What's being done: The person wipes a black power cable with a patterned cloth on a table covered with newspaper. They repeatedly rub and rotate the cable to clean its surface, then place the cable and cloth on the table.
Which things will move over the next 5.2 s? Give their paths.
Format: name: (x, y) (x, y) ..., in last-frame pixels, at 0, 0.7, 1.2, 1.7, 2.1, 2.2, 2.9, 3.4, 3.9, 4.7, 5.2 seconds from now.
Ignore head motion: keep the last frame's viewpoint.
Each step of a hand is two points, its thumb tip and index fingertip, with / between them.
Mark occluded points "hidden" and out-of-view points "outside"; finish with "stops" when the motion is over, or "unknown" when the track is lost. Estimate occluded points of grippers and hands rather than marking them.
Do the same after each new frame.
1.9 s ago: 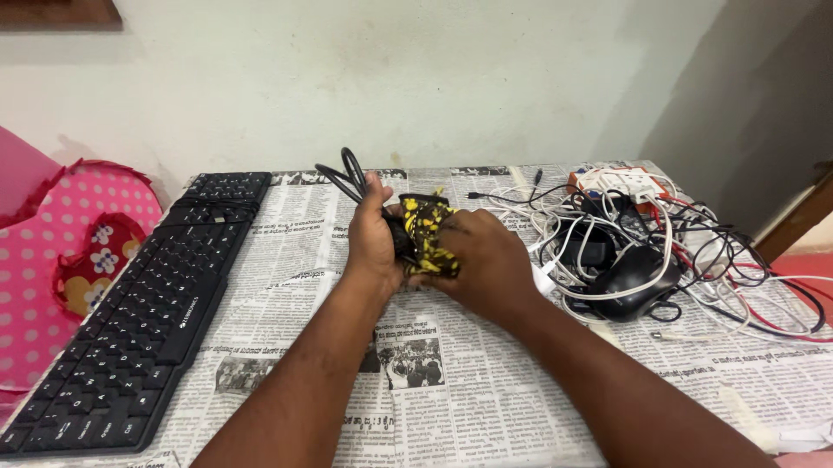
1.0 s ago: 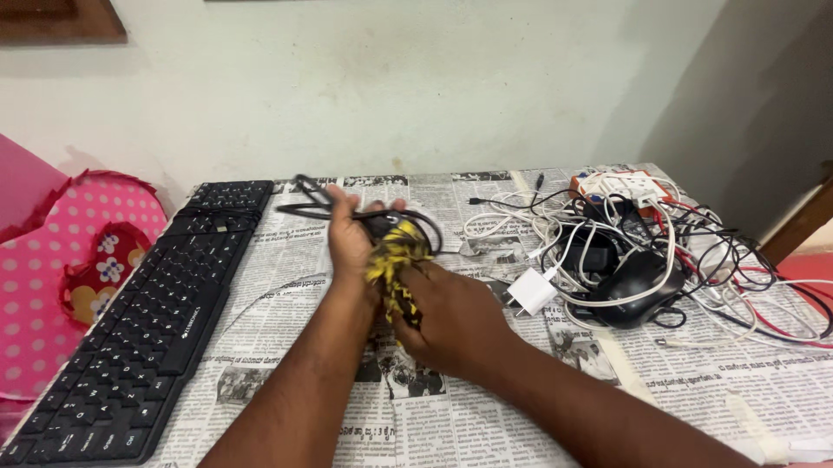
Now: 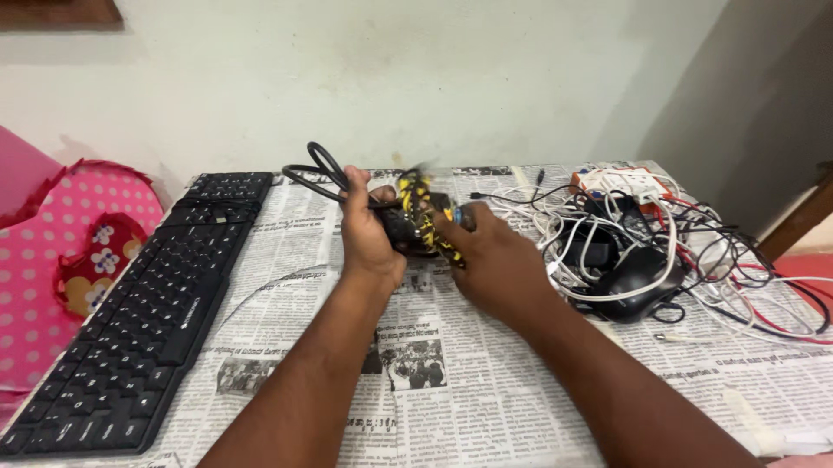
black power cable: (384, 216) (385, 216) (399, 216) (380, 213) (381, 213) (385, 212) (451, 264) (447, 271) (412, 250) (424, 268) (427, 267)
yellow and black patterned cloth: (427, 214) (439, 213) (423, 271) (471, 210) (423, 227) (432, 230) (474, 192) (489, 191) (465, 213) (460, 251) (489, 227)
left hand: (342, 168)/(368, 172) (342, 177)/(369, 184) (378, 179)/(398, 195) (345, 166)/(375, 178) (357, 170)/(391, 184) (357, 170)/(393, 186) (430, 193)/(487, 235) (445, 192)/(483, 244) (392, 168)/(464, 199) (435, 196)/(462, 247) (441, 197)/(465, 234)
right hand: (457, 264)/(429, 209) (450, 269)/(446, 229) (419, 293)/(428, 283) (472, 233)/(477, 214) (441, 267)/(438, 222) (444, 263)/(446, 223) (476, 229)/(472, 175) (486, 226)/(478, 173) (476, 250)/(468, 210) (453, 268)/(462, 257) (517, 197)/(483, 198)

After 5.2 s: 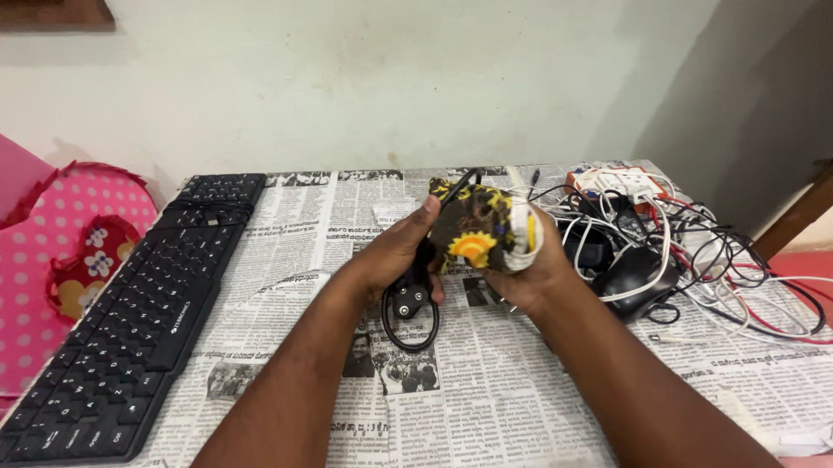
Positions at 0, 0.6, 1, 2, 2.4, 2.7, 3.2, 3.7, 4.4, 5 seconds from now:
black power cable: (419, 266) (407, 256) (399, 304) (419, 273) (415, 242) (404, 238) (389, 227) (390, 225) (419, 256) (417, 257)
yellow and black patterned cloth: (482, 226) (485, 207) (426, 238) (446, 219) (488, 175) (443, 226) (446, 230) (498, 198) (458, 216) (519, 175)
left hand: (433, 196)/(458, 233) (408, 182)/(447, 214) (427, 242)/(446, 245) (417, 190)/(456, 225) (406, 171)/(447, 195) (385, 170)/(428, 210) (353, 163)/(399, 185) (356, 165)/(405, 188) (432, 192)/(454, 207) (442, 218)/(411, 187)
right hand: (510, 196)/(476, 197) (485, 222)/(482, 189) (424, 288)/(398, 243) (452, 268)/(462, 225) (490, 211)/(494, 165) (452, 250)/(440, 226) (438, 239)/(451, 207) (516, 191)/(527, 168) (459, 248)/(450, 215) (529, 174)/(546, 144)

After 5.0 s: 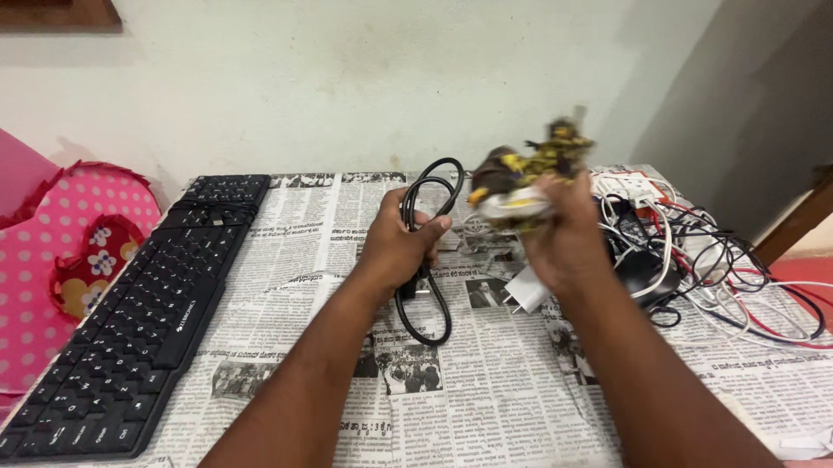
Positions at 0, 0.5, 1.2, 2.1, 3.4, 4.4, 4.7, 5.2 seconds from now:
black power cable: (422, 260) (429, 301) (428, 300) (428, 307) (432, 295) (411, 257) (401, 238) (431, 261)
yellow and black patterned cloth: (523, 179) (461, 194) (442, 232) (461, 225) (424, 201) (469, 204) (482, 232) (501, 201)
left hand: (447, 222)/(415, 192) (439, 236)/(438, 179) (444, 232)/(436, 191) (436, 250)/(445, 191) (437, 239)/(435, 225) (433, 217)/(432, 209) (417, 195)/(407, 183) (457, 214)/(456, 211)
right hand: (533, 179)/(549, 149) (478, 242)/(456, 200) (448, 281)/(439, 247) (485, 272)/(471, 227) (445, 265)/(429, 198) (454, 264)/(475, 233) (485, 224)/(485, 206) (477, 201)/(492, 180)

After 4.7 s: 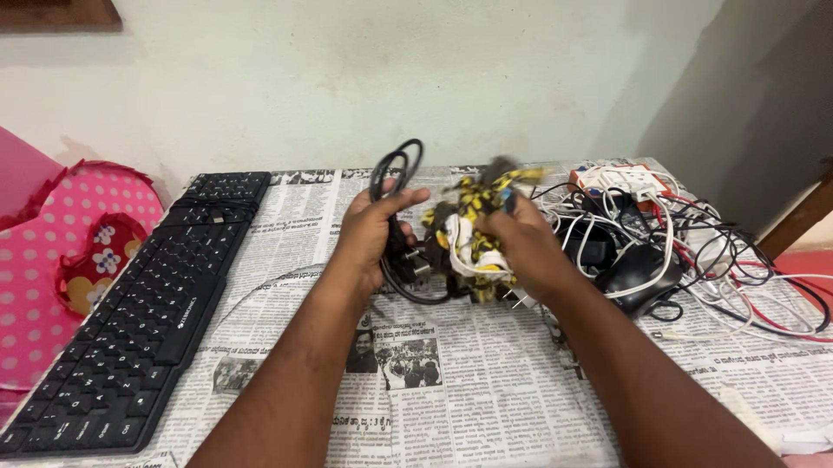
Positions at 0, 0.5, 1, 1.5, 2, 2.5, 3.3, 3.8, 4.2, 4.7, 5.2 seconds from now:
black power cable: (396, 234) (427, 257) (415, 244) (404, 236) (375, 221) (422, 245) (429, 243) (401, 237) (422, 256) (376, 203) (413, 238)
yellow and black patterned cloth: (478, 227) (495, 196) (479, 207) (473, 176) (489, 187) (476, 207) (489, 176) (449, 230) (431, 209) (408, 269) (431, 222)
left hand: (411, 190)/(401, 179) (452, 210)/(451, 207) (439, 202)/(419, 179) (395, 185)/(395, 190) (369, 173)/(348, 176) (440, 193)/(437, 202) (435, 187)/(451, 193) (399, 175)/(406, 197) (416, 196)/(440, 198) (359, 167)/(383, 190) (404, 177)/(446, 195)
right hand: (480, 220)/(480, 202) (470, 196)/(486, 175) (473, 206)/(478, 185) (511, 189)/(519, 180) (524, 193)/(528, 168) (486, 203)/(503, 174) (466, 198)/(485, 151) (438, 243)/(439, 217) (430, 257)/(425, 183) (421, 305)/(402, 269) (434, 273)/(428, 205)

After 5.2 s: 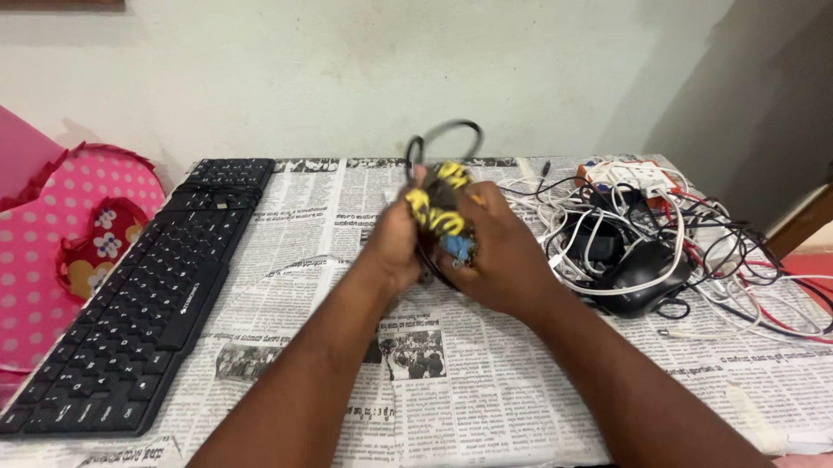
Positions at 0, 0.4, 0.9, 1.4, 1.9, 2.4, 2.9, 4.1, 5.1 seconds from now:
black power cable: (423, 227) (420, 209) (404, 196) (410, 196) (443, 248) (441, 248) (421, 241) (382, 193) (387, 185)
yellow and black patterned cloth: (442, 212) (487, 176) (445, 225) (439, 224) (501, 174) (504, 174) (466, 196) (442, 207) (429, 243)
left hand: (415, 165)/(457, 185) (409, 161)/(419, 189) (384, 154)/(404, 170) (389, 164)/(416, 172) (447, 175)/(468, 192) (447, 179)/(470, 221) (428, 188)/(443, 197) (386, 167)/(384, 170) (395, 176)/(408, 186)
right hand: (443, 264)/(440, 195) (475, 222)/(486, 175) (458, 255)/(460, 214) (454, 253)/(445, 210) (499, 187)/(496, 173) (501, 181)/(486, 184) (485, 194)/(454, 197) (425, 256)/(441, 206) (432, 300)/(423, 235)

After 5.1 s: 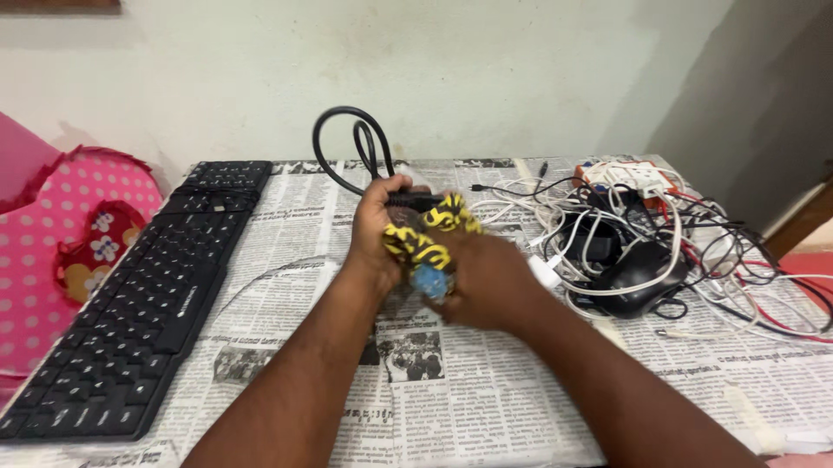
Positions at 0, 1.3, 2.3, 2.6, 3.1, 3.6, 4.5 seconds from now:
black power cable: (387, 186) (370, 188) (393, 193) (394, 184) (398, 198) (391, 192) (374, 195)
yellow and black patterned cloth: (429, 243) (433, 243) (449, 205) (436, 216) (450, 217) (452, 213) (490, 212)
left hand: (395, 177)/(408, 186) (377, 179)/(386, 173) (397, 190)/(419, 187) (406, 194)/(438, 193) (403, 190)/(440, 193) (396, 187)/(416, 189) (369, 178)/(378, 180)
right hand: (433, 300)/(423, 235) (427, 300)/(424, 261) (437, 256)/(448, 208) (438, 255)/(432, 213) (441, 260)/(450, 216) (438, 243)/(453, 232) (460, 217)/(470, 210)

